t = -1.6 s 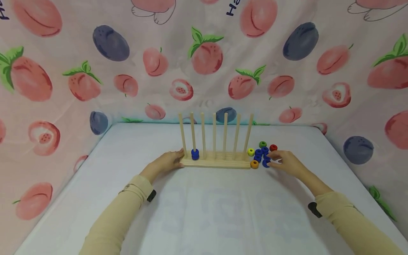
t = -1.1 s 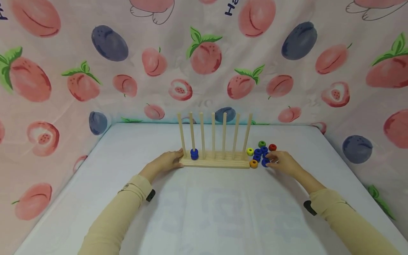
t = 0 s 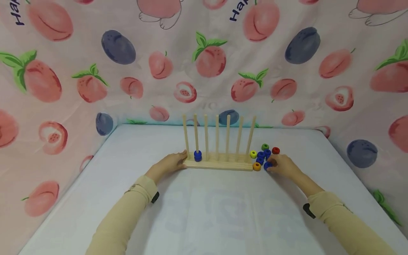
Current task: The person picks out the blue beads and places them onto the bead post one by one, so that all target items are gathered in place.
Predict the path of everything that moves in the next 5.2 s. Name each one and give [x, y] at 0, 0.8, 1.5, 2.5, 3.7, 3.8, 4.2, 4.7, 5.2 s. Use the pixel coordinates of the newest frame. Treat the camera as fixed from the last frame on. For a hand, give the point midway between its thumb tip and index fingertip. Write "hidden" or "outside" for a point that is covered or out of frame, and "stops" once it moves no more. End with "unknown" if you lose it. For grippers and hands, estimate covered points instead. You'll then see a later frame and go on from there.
blue bead: [268, 166] [265, 165] [260, 165] [244, 160] [225, 155] [224, 154] [219, 150] [213, 144] [204, 141]
right hand: [268, 166] [264, 167] [260, 166] [245, 161] [226, 155] [225, 154] [220, 150] [214, 145] [205, 141]

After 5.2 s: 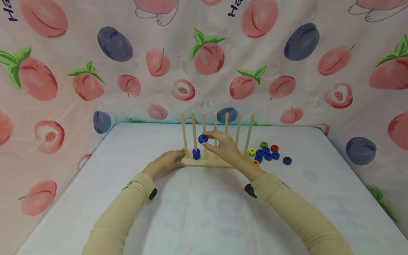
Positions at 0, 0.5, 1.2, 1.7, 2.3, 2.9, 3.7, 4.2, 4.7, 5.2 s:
blue bead: [203, 139] [199, 127] [196, 113] [194, 111] [192, 110] [194, 110] [196, 148] stops
right hand: [204, 139] [199, 127] [196, 114] [193, 110] [192, 110] [192, 110] [195, 110] [194, 111] [199, 109] [208, 103]

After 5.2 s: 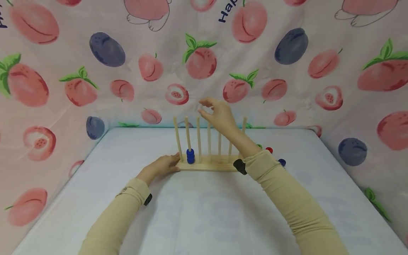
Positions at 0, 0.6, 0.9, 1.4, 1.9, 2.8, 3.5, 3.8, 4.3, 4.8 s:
right hand: [200, 106] [219, 105] [231, 105] [248, 106] [256, 115] [264, 140] [270, 152] [271, 154] [272, 156] [271, 157]

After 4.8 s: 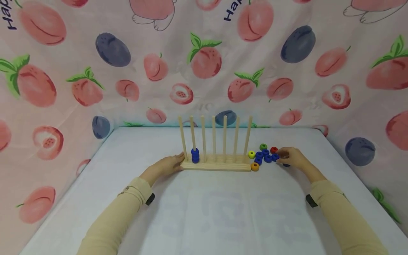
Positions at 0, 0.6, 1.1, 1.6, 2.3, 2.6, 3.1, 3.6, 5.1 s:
blue bead: [275, 157] [275, 158] [277, 157] [276, 157] [269, 156] [266, 157] [258, 157] [250, 157] [222, 156]
right hand: [277, 157] [276, 158] [278, 156] [277, 156] [270, 157] [267, 158] [259, 158] [251, 158] [223, 157]

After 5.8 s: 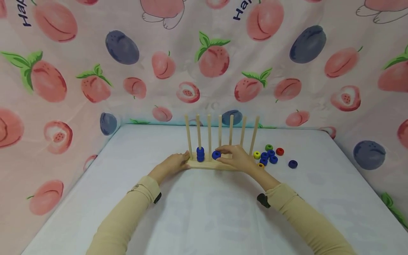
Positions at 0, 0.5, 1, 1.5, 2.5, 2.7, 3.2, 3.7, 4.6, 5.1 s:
blue bead: [216, 154] [209, 146] [205, 137] [204, 134] [199, 113] [200, 111] [203, 145] stops
right hand: [217, 155] [210, 147] [206, 137] [205, 134] [199, 113] [199, 111] [199, 114] [200, 114] [200, 116] [205, 121]

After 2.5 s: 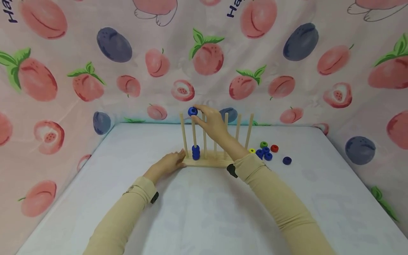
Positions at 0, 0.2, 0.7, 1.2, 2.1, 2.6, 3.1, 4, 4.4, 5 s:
blue bead: [193, 111] [194, 110] [196, 143] stops
right hand: [193, 111] [193, 109] [193, 112] [195, 112] [194, 115] [200, 119] [213, 128] [241, 141] [255, 144] [265, 148]

